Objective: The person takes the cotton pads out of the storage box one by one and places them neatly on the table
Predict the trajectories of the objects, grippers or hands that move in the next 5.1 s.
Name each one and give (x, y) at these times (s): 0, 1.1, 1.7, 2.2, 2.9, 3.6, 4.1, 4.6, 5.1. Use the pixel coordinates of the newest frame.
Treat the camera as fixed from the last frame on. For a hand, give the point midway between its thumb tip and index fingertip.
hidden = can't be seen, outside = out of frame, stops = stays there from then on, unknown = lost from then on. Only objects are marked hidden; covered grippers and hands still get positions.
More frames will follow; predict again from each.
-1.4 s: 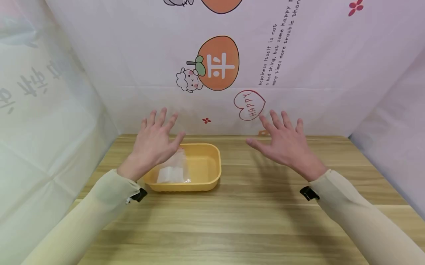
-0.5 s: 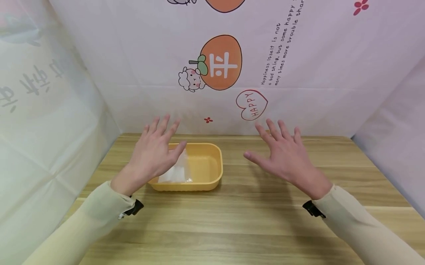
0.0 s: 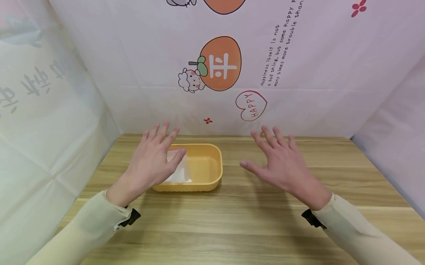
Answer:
yellow plastic storage box: (185, 169) (185, 169) (185, 169) (185, 169) (183, 169) (183, 169) (186, 169) (192, 170) (196, 171)
left hand: (186, 139) (178, 155) (160, 162) (153, 166) (151, 170) (153, 171) (155, 171) (160, 174) (166, 175)
right hand: (252, 147) (243, 165) (238, 174) (227, 170) (214, 166) (209, 165) (203, 162) stops

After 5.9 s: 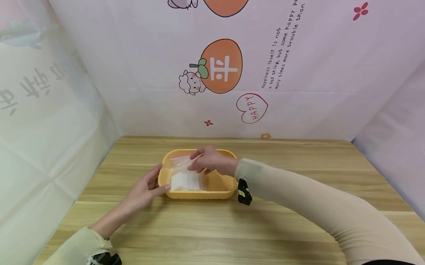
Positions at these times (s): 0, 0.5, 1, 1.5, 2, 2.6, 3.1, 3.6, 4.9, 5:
cotton pad in clear zip bag: (188, 174) (187, 175) (187, 175) (188, 172) (198, 165) (225, 150) (251, 148) (257, 154) (255, 162) (255, 163)
right hand: (194, 165) (186, 167) (184, 169) (189, 166) (200, 158) (225, 143) (252, 142) (259, 148) (261, 156) (261, 157)

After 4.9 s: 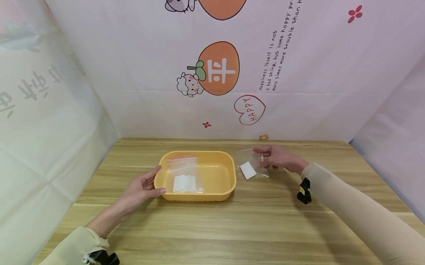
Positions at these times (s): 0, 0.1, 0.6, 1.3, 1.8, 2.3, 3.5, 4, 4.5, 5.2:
right hand: (259, 157) (259, 158) (259, 159) (261, 160) (263, 160) (263, 162) (226, 166) (206, 171) (199, 172) (193, 172)

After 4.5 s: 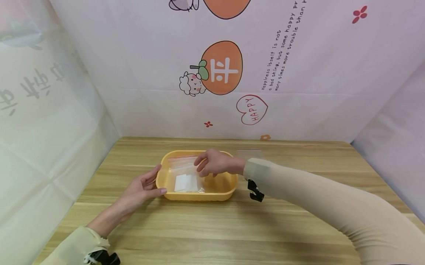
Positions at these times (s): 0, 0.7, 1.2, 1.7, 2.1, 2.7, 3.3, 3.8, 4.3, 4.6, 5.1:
cotton pad in clear zip bag: (187, 174) (187, 174) (186, 175) (187, 175) (186, 173) (190, 167) (205, 160) (222, 149) (252, 146) (264, 148) (272, 153)
right hand: (201, 171) (195, 171) (187, 166) (184, 167) (187, 168) (196, 166) (210, 156) (230, 143) (260, 141) (273, 143) (281, 148)

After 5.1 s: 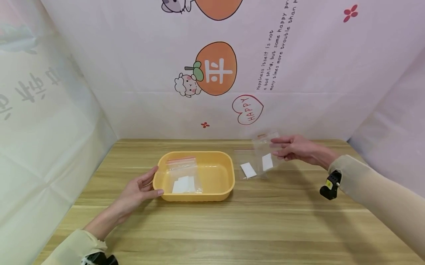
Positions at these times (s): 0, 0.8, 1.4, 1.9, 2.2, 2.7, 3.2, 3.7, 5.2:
cotton pad in clear zip bag: (268, 152) (273, 158) (273, 160) (274, 161) (274, 161) (273, 162) (268, 159) stops
right hand: (277, 147) (280, 154) (281, 159) (281, 160) (281, 161) (281, 162) (285, 162) (282, 162) (196, 172)

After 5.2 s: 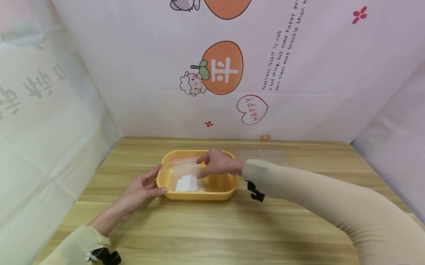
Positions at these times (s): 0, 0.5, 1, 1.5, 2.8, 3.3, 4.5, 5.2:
cotton pad in clear zip bag: (188, 175) (188, 175) (187, 175) (189, 174) (189, 170) (195, 165) (245, 153) (267, 175)
right hand: (200, 171) (197, 174) (196, 178) (197, 175) (193, 168) (200, 160) (250, 145) (275, 167)

